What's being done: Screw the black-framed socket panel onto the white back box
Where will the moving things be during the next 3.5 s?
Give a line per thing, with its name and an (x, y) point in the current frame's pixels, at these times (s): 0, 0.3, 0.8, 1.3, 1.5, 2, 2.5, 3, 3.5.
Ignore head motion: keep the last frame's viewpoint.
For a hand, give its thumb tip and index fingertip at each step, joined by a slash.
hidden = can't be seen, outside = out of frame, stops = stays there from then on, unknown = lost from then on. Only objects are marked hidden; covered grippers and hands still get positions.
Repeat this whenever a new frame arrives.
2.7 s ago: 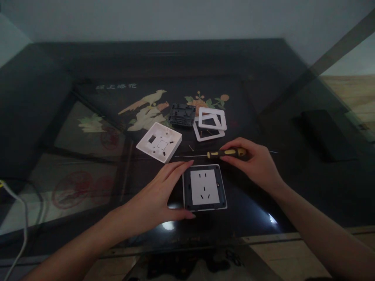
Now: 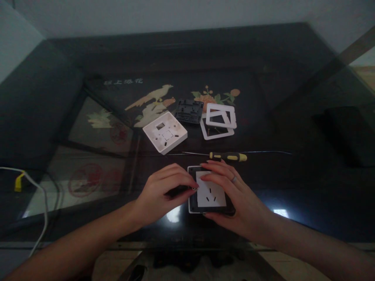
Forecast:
yellow and black screwdriver: (223, 156) (223, 156) (223, 156) (223, 156) (223, 156) (223, 156) (223, 156) (225, 156) (229, 142)
left hand: (194, 187)/(199, 190) (195, 189)/(201, 191) (195, 189)/(199, 189) (195, 189)/(196, 188) (193, 187)/(195, 186) (191, 182)/(194, 182) (195, 185)/(195, 181) (218, 170)/(225, 165) (236, 150)/(235, 142)
right hand: (207, 209)/(201, 181) (207, 209)/(200, 180) (206, 209)/(200, 179) (206, 210)/(199, 178) (205, 209)/(199, 178) (204, 217)/(199, 177) (204, 217)/(196, 176) (246, 161)/(240, 150) (274, 146)/(267, 144)

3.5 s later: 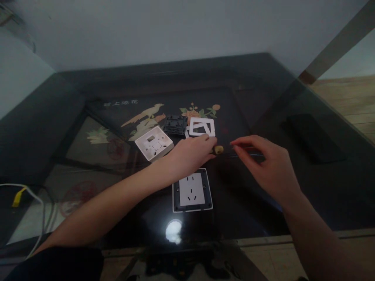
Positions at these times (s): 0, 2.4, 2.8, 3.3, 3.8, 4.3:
yellow and black screwdriver: (211, 149) (156, 180) (157, 175) (162, 188) (145, 183) (156, 168)
left hand: (212, 155)/(212, 148) (171, 185)/(161, 168) (172, 184)/(161, 163) (174, 199)/(169, 178) (162, 194)/(127, 169) (158, 179)/(144, 149)
right hand: (236, 148)/(231, 147) (191, 212)/(182, 175) stops

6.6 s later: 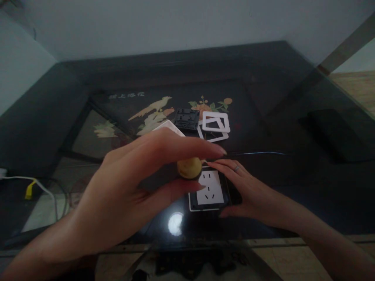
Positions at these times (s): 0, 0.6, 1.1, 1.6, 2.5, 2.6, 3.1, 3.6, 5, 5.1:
yellow and black screwdriver: (189, 169) (191, 172) (191, 168) (194, 174) (193, 166) (194, 174) (195, 172) (196, 165) (194, 179) (194, 180)
left hand: (193, 179)/(215, 159) (191, 183)/(218, 159) (193, 182)/(217, 156) (198, 187)/(224, 157) (193, 179)/(216, 148) (190, 183)/(221, 161) (191, 179)/(224, 157) (192, 179)/(220, 143) unknown

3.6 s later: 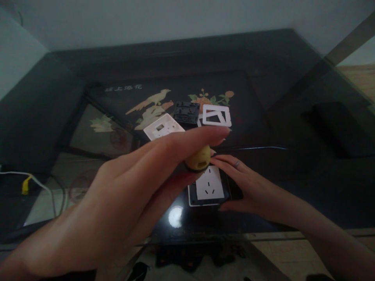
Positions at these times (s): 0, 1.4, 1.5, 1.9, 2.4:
yellow and black screwdriver: (197, 160) (194, 175) (194, 176) (196, 175) (195, 181)

